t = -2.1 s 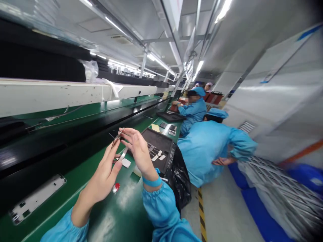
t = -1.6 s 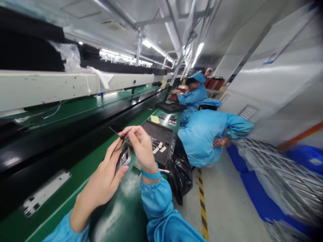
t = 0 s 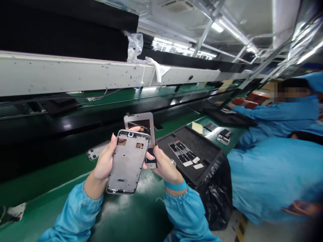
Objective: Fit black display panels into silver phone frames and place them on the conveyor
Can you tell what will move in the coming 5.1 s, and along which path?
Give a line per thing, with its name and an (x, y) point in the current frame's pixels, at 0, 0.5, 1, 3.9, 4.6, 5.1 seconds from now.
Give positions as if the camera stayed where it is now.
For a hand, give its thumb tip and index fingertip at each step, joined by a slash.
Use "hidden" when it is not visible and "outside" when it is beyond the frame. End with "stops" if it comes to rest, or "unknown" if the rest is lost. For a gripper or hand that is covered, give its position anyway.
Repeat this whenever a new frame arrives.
silver phone frame: (128, 163) (123, 162) (115, 143) (130, 159) (135, 160) (107, 143)
black display panel: (142, 134) (161, 138) (143, 147) (130, 159) (135, 160) (107, 143)
left hand: (114, 132)/(140, 128) (101, 128)/(130, 122) (91, 123)/(103, 111) unknown
right hand: (155, 145)/(141, 156) (169, 150)/(140, 144) (146, 166)/(140, 143) (148, 133)/(142, 149) (149, 134)/(142, 150) (124, 152)/(129, 169)

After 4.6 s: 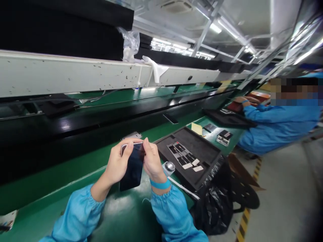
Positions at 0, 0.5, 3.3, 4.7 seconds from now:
silver phone frame: (131, 166) (101, 147) (145, 131) (145, 131)
black display panel: (131, 166) (101, 147) (145, 131) (145, 131)
silver phone frame: (133, 136) (133, 136) (133, 136) (161, 117)
left hand: (134, 141)/(142, 145) (72, 120)/(96, 121) (132, 122)/(128, 120) (151, 118)/(141, 112)
right hand: (146, 139)/(139, 154) (119, 158)/(125, 175) (186, 158)/(191, 154) (188, 157)/(197, 152)

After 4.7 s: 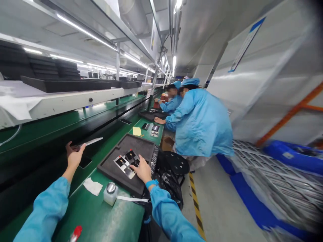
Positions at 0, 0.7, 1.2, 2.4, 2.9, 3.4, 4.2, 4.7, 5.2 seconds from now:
silver phone frame: (88, 143) (38, 212) (55, 209) (51, 207) outside (24, 226) (46, 195) (36, 216) outside
black display panel: (125, 167) (123, 157) (61, 179) (61, 182) (4, 168) (35, 171) (78, 171) (98, 174) (100, 211)
clear film with red tab: hidden (122, 139) (54, 169) (46, 184) outside (74, 236) hidden hidden hidden
left hand: (84, 146)/(73, 142) (13, 177)/(46, 166) (55, 206)/(78, 173) (61, 198)/(73, 172) outside/(20, 164) (20, 181)/(45, 164) (19, 175)/(50, 167) (3, 183)/(48, 162) outside/(43, 181)
right hand: (132, 166)/(138, 157) (126, 158)/(129, 159) (69, 185)/(73, 165) (69, 177)/(78, 180) (71, 235)/(78, 237) (73, 205)/(78, 205) (85, 170)/(72, 179) (95, 191)/(95, 175) outside/(90, 209)

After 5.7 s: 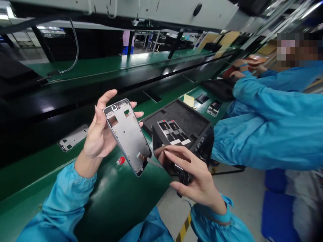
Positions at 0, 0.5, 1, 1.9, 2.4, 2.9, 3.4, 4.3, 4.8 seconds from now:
silver phone frame: (128, 136) (142, 139) (138, 136) (136, 140) (132, 141) (138, 132) (150, 167) (123, 136) (110, 131)
black display panel: (171, 163) (153, 138) (142, 133) (139, 141) (135, 140) (141, 131) (150, 167) (123, 136) (110, 131)
left hand: (98, 102)/(117, 92) (129, 118)/(131, 111) (131, 115)/(132, 112) (130, 118)/(129, 112) (137, 121)/(133, 115) (127, 113)/(133, 97) (153, 134)/(162, 139) (92, 100)/(108, 101) (66, 101)/(92, 101)
right hand: (168, 183)/(165, 153) (154, 167)/(154, 133) (144, 163)/(141, 130) (145, 172)/(137, 136) (130, 165)/(132, 131) (129, 155)/(135, 127) (175, 140)/(142, 147) (143, 159)/(143, 179) (122, 155)/(133, 175)

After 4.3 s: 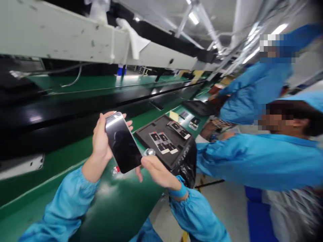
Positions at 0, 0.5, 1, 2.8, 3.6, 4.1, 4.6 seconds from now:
silver phone frame: (123, 143) (113, 138) (116, 146) (122, 123) (122, 123) (122, 123) hidden
black display panel: (123, 143) (113, 138) (116, 146) (122, 123) (122, 123) (122, 123) hidden
silver phone frame: (97, 140) (97, 140) (97, 140) (97, 140) (137, 111) (119, 147) hidden
black display panel: (159, 142) (159, 142) (159, 142) (159, 142) (159, 140) (189, 128) (153, 133)
clear film with red tab: hidden hidden hidden (155, 135) hidden hidden (152, 121)
left hand: (100, 113)/(112, 115) (82, 113)/(101, 114) (75, 119)/(105, 113) (122, 115)/(118, 114) (124, 111)/(113, 107) (95, 113)/(112, 114) unknown
right hand: (140, 160)/(139, 181) (123, 158)/(130, 179) (131, 160)/(121, 179) (157, 154)/(160, 144) (156, 149)/(161, 143) (177, 129)/(176, 139) (159, 139)/(151, 128)

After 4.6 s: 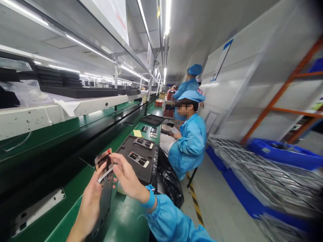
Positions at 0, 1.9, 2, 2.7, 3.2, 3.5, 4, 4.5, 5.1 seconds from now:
silver phone frame: hidden (75, 215) (83, 215) (89, 213) (90, 189) (92, 191) (90, 192) (94, 194) (92, 199)
black display panel: (104, 163) (101, 174) (103, 176) (124, 181) (119, 189) (124, 196) (112, 195) (104, 192) (95, 196)
clear film with red tab: (109, 152) hidden hidden hidden hidden (95, 221) stops
right hand: (113, 166)/(109, 158) (119, 180)/(102, 188) (119, 181)/(102, 193) (134, 189)/(110, 195) (127, 216)/(117, 181) (133, 217)/(121, 188) (121, 221)/(111, 190) (107, 217)/(103, 182) (102, 229)/(97, 187)

